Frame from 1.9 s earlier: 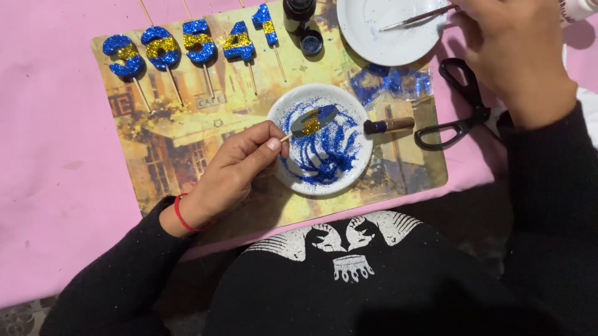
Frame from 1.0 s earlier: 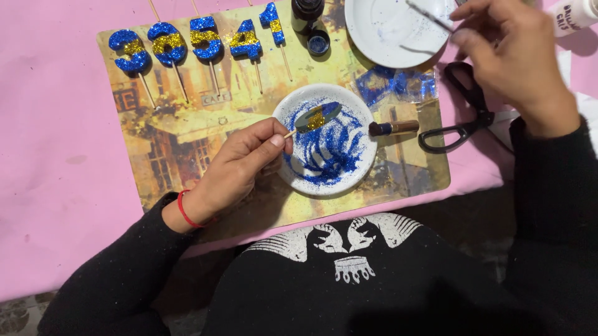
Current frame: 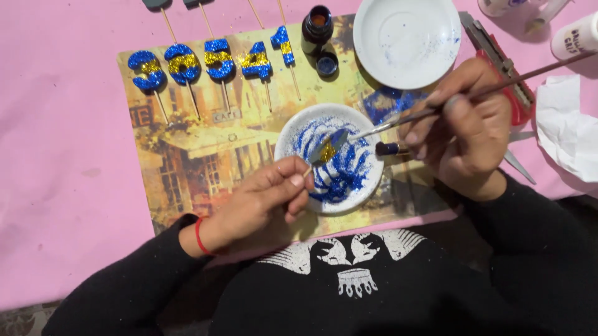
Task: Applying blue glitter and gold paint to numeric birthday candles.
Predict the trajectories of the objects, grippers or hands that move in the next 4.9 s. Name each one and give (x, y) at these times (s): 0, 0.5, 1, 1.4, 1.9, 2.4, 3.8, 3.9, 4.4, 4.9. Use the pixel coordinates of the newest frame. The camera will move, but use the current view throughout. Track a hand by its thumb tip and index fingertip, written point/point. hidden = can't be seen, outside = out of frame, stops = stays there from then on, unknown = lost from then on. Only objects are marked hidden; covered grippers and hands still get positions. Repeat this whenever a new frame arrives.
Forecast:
number zero candle on a stick: (328, 149) (328, 147) (329, 149) (328, 148) (326, 147) (326, 147) (318, 164) stops
long thin paintbrush: (481, 93) (443, 86) (417, 83) (462, 94) (459, 118) (460, 114) (394, 117) (387, 116) (393, 114) (411, 111)
right hand: (450, 96)/(437, 102) (418, 93)/(405, 100) (405, 79)/(397, 95) (427, 97)/(418, 105) (422, 120)/(412, 119) (423, 113)/(415, 116) (394, 120)/(383, 118) (387, 120)/(376, 120) (393, 122)/(383, 117) (411, 112)/(400, 117)

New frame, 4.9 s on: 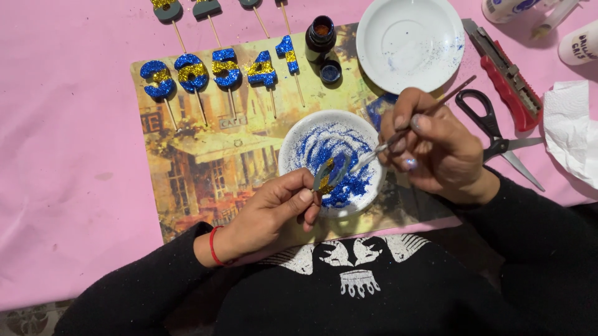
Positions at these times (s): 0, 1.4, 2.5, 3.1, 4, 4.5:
number zero candle on a stick: (328, 175) (329, 180) (329, 180) (330, 177) (336, 183) (337, 184)
long thin paintbrush: (414, 123) (446, 140) (513, 41) (515, 29) (483, 116) (468, 107)
left hand: (313, 194)/(312, 204) (311, 193)/(312, 205) (311, 196)/(317, 196) (314, 193)/(313, 189) (314, 193)/(317, 189) (315, 194)/(319, 190)
right hand: (414, 124)/(404, 129) (422, 148)/(416, 144) (466, 37)/(463, 35) (495, 10)/(478, 26) (447, 120)/(439, 130) (415, 123)/(413, 132)

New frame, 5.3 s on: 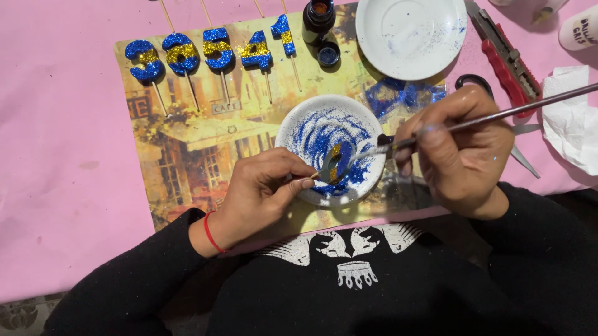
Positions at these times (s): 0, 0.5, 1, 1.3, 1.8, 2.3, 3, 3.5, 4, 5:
number zero candle on a stick: (335, 162) (335, 157) (334, 153) (333, 153) (334, 153) (334, 153) (334, 153) (333, 157) (335, 179) (337, 180)
long thin paintbrush: (481, 120) (476, 134) (469, 137) (468, 133) (469, 131) (469, 135) (468, 135) (479, 87) (456, 97) (478, 191)
left hand: (313, 180)/(315, 177) (312, 178)/(316, 176) (314, 182)/(316, 179) (313, 182)/(316, 180) (313, 182)/(315, 179) (313, 183)/(316, 180) (312, 182)/(316, 180) (312, 183)/(316, 177) (308, 182)/(318, 178) (288, 178)/(298, 162)
right hand: (424, 125)/(427, 129) (425, 135)/(430, 140) (415, 135)/(419, 138) (412, 136)/(415, 133) (411, 133)/(414, 134) (405, 139)/(403, 139) (403, 139)/(402, 138) (422, 96)/(420, 104) (411, 117)/(407, 124) (443, 188)/(433, 183)

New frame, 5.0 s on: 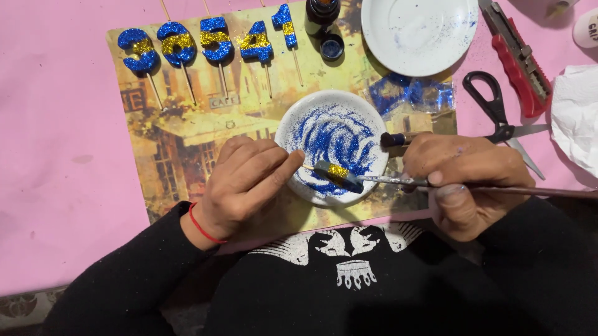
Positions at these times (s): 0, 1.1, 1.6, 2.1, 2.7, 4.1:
number zero candle on a stick: (337, 175) (336, 172) (330, 168) (329, 169) (322, 150) (326, 139)
long thin paintbrush: (486, 189) (483, 182) (500, 184) (512, 190) (499, 104) (497, 21)
left hand: (285, 172)/(296, 156) (286, 179)/(296, 154) (285, 174)/(294, 157) (280, 167)/(295, 157) (305, 178)/(310, 168) (306, 178)/(315, 175)
right hand: (448, 185)/(438, 180) (432, 176)/(424, 173) (440, 173)/(432, 170) (442, 174)/(434, 167) (487, 99)/(475, 66) (471, 17)/(462, 6)

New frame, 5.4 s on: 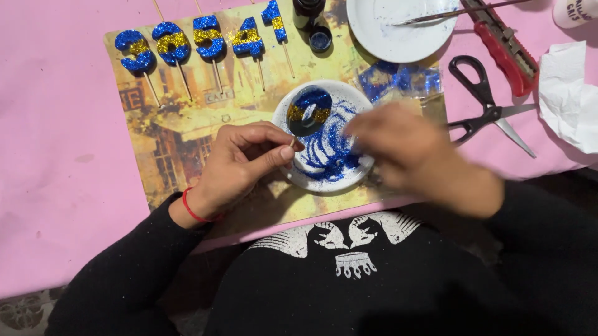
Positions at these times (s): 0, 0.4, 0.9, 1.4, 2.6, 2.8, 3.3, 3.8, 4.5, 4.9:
number zero candle on a stick: (308, 111) (301, 101) (317, 117) (322, 143) (320, 149) (317, 148) (313, 147) stops
left hand: (293, 153)/(299, 148) (291, 144)/(295, 138) (299, 150)/(301, 147) (296, 169)/(297, 171) (293, 173)/(294, 180) (291, 173)/(292, 181) (290, 172)/(288, 184) stops
right hand: (378, 148)/(351, 121) (329, 176)/(321, 156) (331, 182)/(320, 159) (359, 150)/(345, 146) (355, 172)/(342, 148) (340, 176)/(330, 157) (355, 153)/(340, 149) (336, 136)/(335, 139) (335, 134)/(336, 141) (346, 135)/(341, 134)

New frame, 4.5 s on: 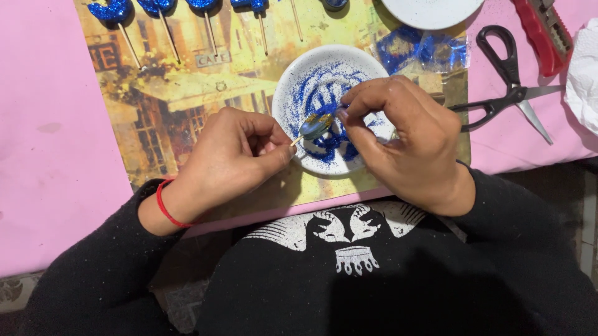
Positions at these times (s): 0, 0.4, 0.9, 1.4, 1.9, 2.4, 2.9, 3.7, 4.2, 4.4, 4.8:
number zero candle on a stick: (319, 122) (318, 121) (318, 111) (324, 110) (325, 114) (332, 127) (334, 129) (330, 139) (332, 134) stops
left hand: (286, 151)/(287, 163) (285, 148)/(285, 162) (283, 146)/(282, 155) (292, 142)/(289, 152) (291, 143)/(293, 147) (299, 151)/(303, 158) (300, 152)/(303, 155) (294, 149)/(298, 144) stops
right hand: (350, 105)/(353, 115) (363, 106)/(358, 105) (369, 138)/(359, 125) (332, 150)/(320, 128) (369, 128)/(351, 123) (390, 112)/(380, 110) (381, 135)/(366, 107) (382, 132)/(367, 129) (393, 124)/(380, 120) (374, 128)/(378, 116) (374, 140)/(362, 114)

